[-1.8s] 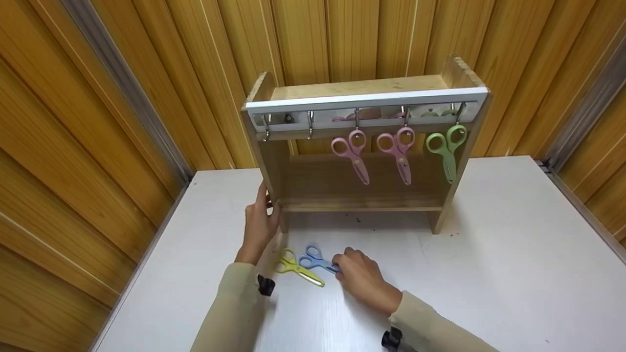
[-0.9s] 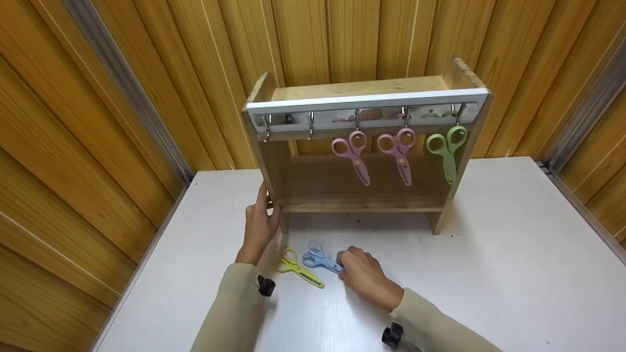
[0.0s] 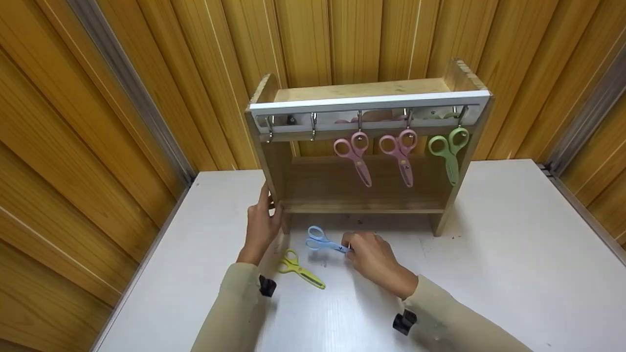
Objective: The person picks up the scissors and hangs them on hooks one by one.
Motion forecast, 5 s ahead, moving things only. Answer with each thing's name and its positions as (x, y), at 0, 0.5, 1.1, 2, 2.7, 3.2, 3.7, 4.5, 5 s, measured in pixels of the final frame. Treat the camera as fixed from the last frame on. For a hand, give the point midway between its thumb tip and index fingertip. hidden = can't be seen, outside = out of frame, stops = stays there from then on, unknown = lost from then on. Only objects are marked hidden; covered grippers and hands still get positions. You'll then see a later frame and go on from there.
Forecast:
blue scissors: (327, 243) (323, 223) (313, 185) (310, 159) stops
right hand: (352, 256) (347, 238) (335, 204) (322, 187) (327, 188) (329, 185) (329, 186) (331, 196) (319, 229)

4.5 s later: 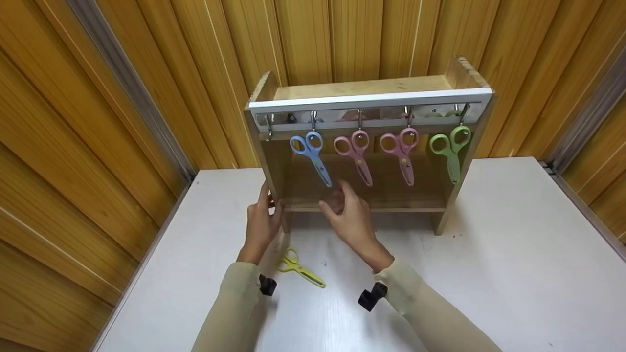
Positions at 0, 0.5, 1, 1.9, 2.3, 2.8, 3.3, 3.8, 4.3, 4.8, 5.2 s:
yellow scissors: (298, 268) (298, 268) (298, 268) (299, 268) (299, 268) (299, 267) (298, 267) (300, 265) (301, 264) (313, 255) (317, 235)
right hand: (332, 195) (319, 228) (311, 256) (317, 282) (319, 281) (317, 281) (318, 282) (323, 281) (323, 281) (337, 263) (341, 248)

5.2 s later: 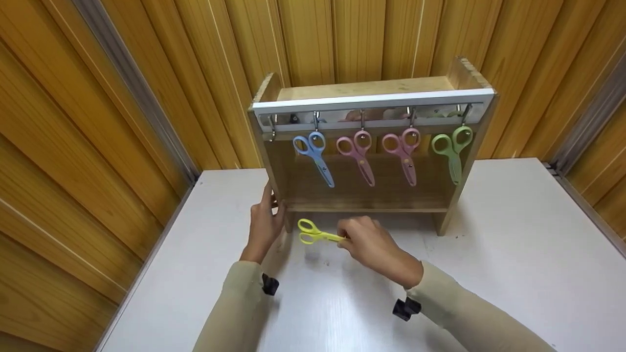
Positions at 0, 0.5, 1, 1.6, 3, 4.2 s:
yellow scissors: (320, 235) (308, 208) (285, 173) (282, 161) stops
right hand: (343, 248) (335, 223) (312, 195) (303, 184) (298, 188) (298, 188)

